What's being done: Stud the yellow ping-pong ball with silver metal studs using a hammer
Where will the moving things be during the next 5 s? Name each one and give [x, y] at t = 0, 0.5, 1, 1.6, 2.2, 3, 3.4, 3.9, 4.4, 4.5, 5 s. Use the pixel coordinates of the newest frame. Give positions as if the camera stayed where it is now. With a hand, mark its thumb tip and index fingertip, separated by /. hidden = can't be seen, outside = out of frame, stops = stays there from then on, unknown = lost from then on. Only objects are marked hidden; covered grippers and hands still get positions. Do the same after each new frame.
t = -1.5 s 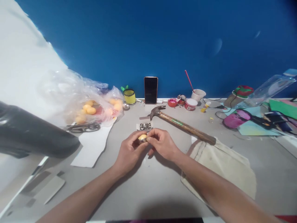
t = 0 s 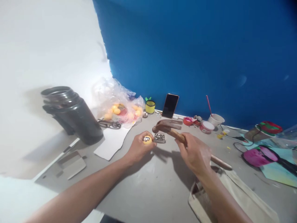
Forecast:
yellow studded ping-pong ball: [147, 141] [146, 140] [145, 139] [148, 141] [150, 140] [147, 138] [148, 138] [152, 147] [153, 148] stops
wooden-handled claw hammer: [185, 141] [184, 141] [179, 146] [193, 145] [196, 152] stops
silver metal stud: hidden hidden hidden hidden hidden hidden [157, 133] [156, 147] [156, 148] [156, 148] [154, 150]
left hand: [155, 144]/[152, 142] [155, 143]/[152, 142] [153, 142]/[151, 141] [156, 146]/[152, 143] [154, 146]/[154, 135] [152, 142]/[152, 134] [154, 143]/[151, 137] [157, 151]/[156, 148] [157, 152]/[156, 151] [158, 152]/[155, 151] [155, 152]/[153, 153]
right hand: [179, 139]/[181, 138] [178, 141]/[179, 140] [175, 143]/[175, 141] [185, 140]/[186, 138] [163, 135]/[162, 137] [160, 135]/[158, 137] [156, 135]/[157, 134] [156, 149]/[158, 149] [155, 150]/[157, 151] [155, 150]/[157, 151] [153, 152]/[156, 153]

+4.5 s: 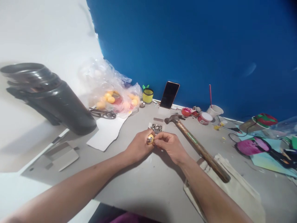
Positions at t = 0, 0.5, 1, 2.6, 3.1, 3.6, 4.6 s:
yellow studded ping-pong ball: [150, 139] [149, 140] [149, 138] hidden [140, 128] [141, 128] [154, 128]
wooden-handled claw hammer: [195, 144] [195, 144] [195, 144] [179, 133] [181, 132] [179, 135] [205, 146]
right hand: [152, 141]/[155, 143] [151, 143]/[153, 144] [155, 138]/[155, 138] [171, 131]/[171, 124] [172, 131]/[172, 123] [170, 131]/[169, 123] [175, 126]/[172, 126]

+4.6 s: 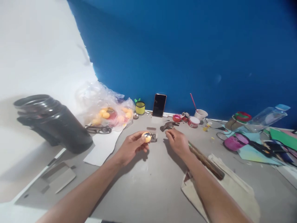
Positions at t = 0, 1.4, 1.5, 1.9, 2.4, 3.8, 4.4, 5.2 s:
yellow studded ping-pong ball: [147, 137] [152, 141] [152, 143] [151, 144] [151, 144] [141, 136] stops
left hand: [149, 137]/[151, 135] [152, 143]/[153, 142] [151, 143]/[153, 142] [150, 141]/[153, 144] [150, 140]/[152, 148] [145, 139]/[144, 132] [146, 138]/[145, 133] [145, 139]/[146, 134]
right hand: [167, 133]/[164, 133] [149, 148]/[148, 138] [148, 149]/[148, 138] [147, 149]/[147, 140] [147, 150]/[148, 141] [151, 138]/[149, 138] [148, 135]/[149, 135] [147, 132]/[151, 135]

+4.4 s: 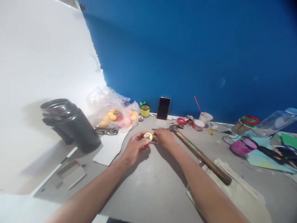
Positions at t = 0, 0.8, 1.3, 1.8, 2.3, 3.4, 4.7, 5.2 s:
yellow studded ping-pong ball: [148, 137] [148, 137] [148, 137] [148, 137] [177, 191] [160, 150] [157, 150] [154, 151]
silver metal stud: hidden hidden hidden hidden hidden hidden [169, 149] [162, 151]
left hand: [151, 140]/[151, 135] [151, 140]/[151, 135] [151, 140]/[151, 136] [150, 140]/[150, 136] [180, 199]/[185, 195] [163, 153]/[162, 150] [162, 154]/[162, 149] [162, 152]/[159, 155]
right hand: [153, 136]/[154, 137] [152, 133]/[156, 137] [155, 125]/[158, 135] [156, 126]/[160, 135] [166, 116]/[172, 123] [173, 152]/[173, 153] [174, 149]/[170, 150] [167, 154]/[161, 152]

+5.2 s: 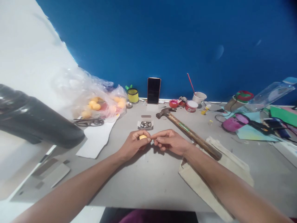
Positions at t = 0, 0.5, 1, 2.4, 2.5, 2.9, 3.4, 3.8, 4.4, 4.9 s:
yellow studded ping-pong ball: [143, 138] [145, 135] [147, 137] [149, 143] stops
left hand: [152, 139]/[148, 142] [151, 143]/[150, 135] [153, 143]/[153, 135] [153, 146]/[151, 146] [153, 146]/[151, 146] [152, 146]/[150, 146] [151, 147]/[149, 146] [152, 147]/[149, 146] [152, 145]/[148, 146] [153, 143]/[149, 144]
right hand: [156, 140]/[151, 139] [158, 136]/[153, 135] [157, 138]/[157, 136] [153, 144]/[153, 142] [152, 143]/[154, 142] [152, 143]/[152, 142] [151, 144]/[153, 143] [151, 144]/[153, 143] [150, 144]/[152, 144] [149, 139]/[152, 140]

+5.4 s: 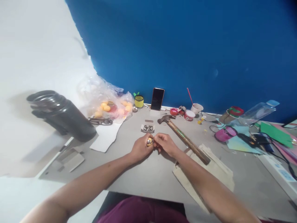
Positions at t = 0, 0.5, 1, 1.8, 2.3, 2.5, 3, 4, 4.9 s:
yellow studded ping-pong ball: [150, 142] [149, 138] [143, 134] [140, 131] [140, 129] [140, 129] [141, 128] [135, 126] [140, 126]
wooden-handled claw hammer: [183, 137] [182, 133] [179, 126] [169, 130] [168, 130] [176, 126] [182, 132] [185, 139] [185, 139]
left hand: [155, 143]/[153, 141] [153, 141]/[153, 138] [148, 137]/[147, 134] [144, 135]/[142, 133] unknown
right hand: [153, 136]/[155, 142] [173, 128]/[177, 128] [174, 125]/[176, 120] [165, 131]/[165, 128] [165, 131]/[164, 126] [171, 127]/[171, 122] [175, 128]/[175, 125] [148, 130]/[148, 132] [148, 123]/[149, 125]

